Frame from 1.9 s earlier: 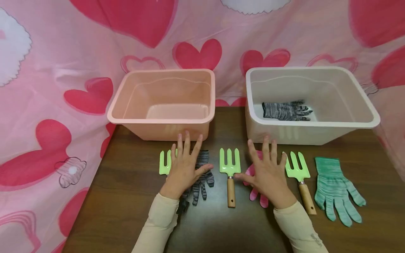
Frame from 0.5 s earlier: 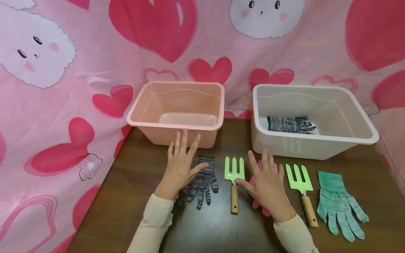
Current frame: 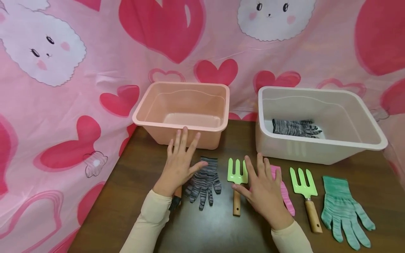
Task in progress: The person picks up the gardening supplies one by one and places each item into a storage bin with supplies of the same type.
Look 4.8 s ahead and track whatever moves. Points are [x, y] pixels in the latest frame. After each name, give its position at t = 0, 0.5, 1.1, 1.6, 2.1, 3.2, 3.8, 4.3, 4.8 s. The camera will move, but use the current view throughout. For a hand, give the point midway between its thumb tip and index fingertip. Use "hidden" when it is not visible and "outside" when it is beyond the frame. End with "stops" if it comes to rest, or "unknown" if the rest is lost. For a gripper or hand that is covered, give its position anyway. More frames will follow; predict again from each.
green hand fork with wooden handle: [178, 190] [178, 190] [178, 190] [178, 190] [178, 190] [178, 190] [175, 182] [172, 184] [171, 184]
left hand: [202, 150] [196, 144] [182, 133] [167, 125] [159, 120] [147, 107] unknown
right hand: [240, 173] [231, 174] [217, 179] [209, 184] [205, 185] [174, 201] [168, 205] [177, 198] [183, 197]

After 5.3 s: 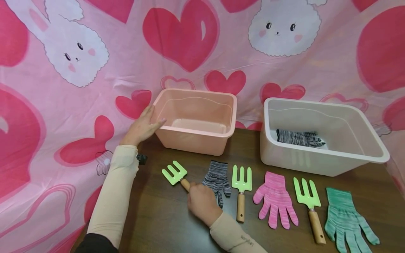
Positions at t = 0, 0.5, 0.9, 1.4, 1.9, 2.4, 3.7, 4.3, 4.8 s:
green hand fork with wooden handle: [182, 181] [184, 176] [185, 173] [188, 167] [191, 159] [194, 150] [199, 121] [194, 116] [191, 117]
right hand: [191, 196] [195, 185] [198, 176] [203, 168] [208, 160] [213, 151] [218, 122] [212, 116] [206, 115]

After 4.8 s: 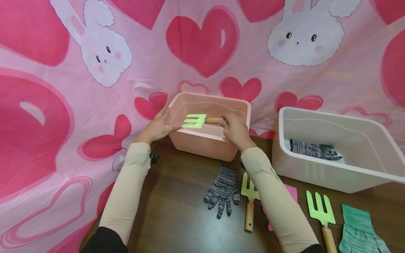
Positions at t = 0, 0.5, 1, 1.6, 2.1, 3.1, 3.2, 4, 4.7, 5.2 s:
green hand fork with wooden handle: [206, 121] [210, 116] [211, 110] [212, 105] [212, 106] [218, 135] stops
right hand: [220, 119] [224, 114] [226, 107] [227, 102] [226, 103] [228, 101] [228, 101] [229, 123] [239, 141] [246, 160]

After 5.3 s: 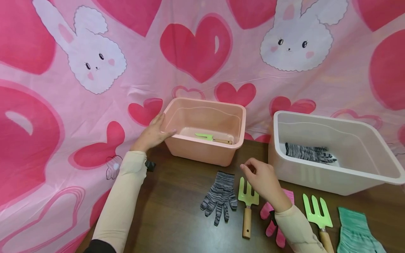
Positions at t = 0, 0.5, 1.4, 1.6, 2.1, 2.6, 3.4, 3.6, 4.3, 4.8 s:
green hand fork with wooden handle: [248, 207] [248, 207] [248, 207] [248, 207] [252, 199] [260, 190] [269, 177] [272, 172] [274, 161] [263, 155]
right hand: [243, 169] [247, 204] [244, 237] [245, 237] [256, 225] [271, 211] [290, 188] [296, 183] [299, 174] [283, 168]

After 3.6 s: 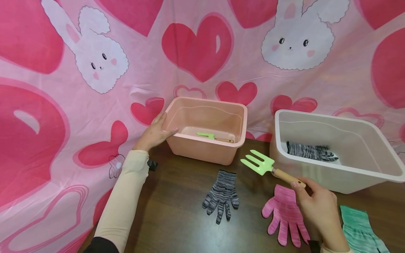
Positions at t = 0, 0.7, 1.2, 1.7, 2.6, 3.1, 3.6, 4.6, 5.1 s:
green hand fork with wooden handle: [273, 171] [276, 159] [264, 153] [254, 146] [239, 135] [230, 124] [216, 113] [207, 111] [209, 113]
right hand: [297, 182] [300, 172] [285, 166] [270, 158] [257, 142] [248, 129] [233, 119] [222, 115] [223, 115]

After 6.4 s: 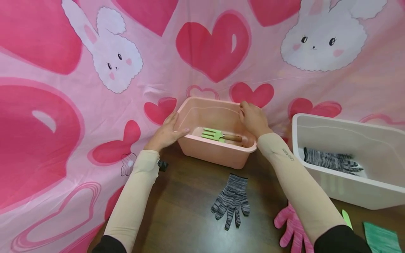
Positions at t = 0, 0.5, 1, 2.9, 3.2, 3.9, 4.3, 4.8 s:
green hand fork with wooden handle: [347, 220] [347, 220] hidden hidden hidden hidden [351, 220] [336, 204]
right hand: [241, 109] [249, 118] [278, 155] unknown

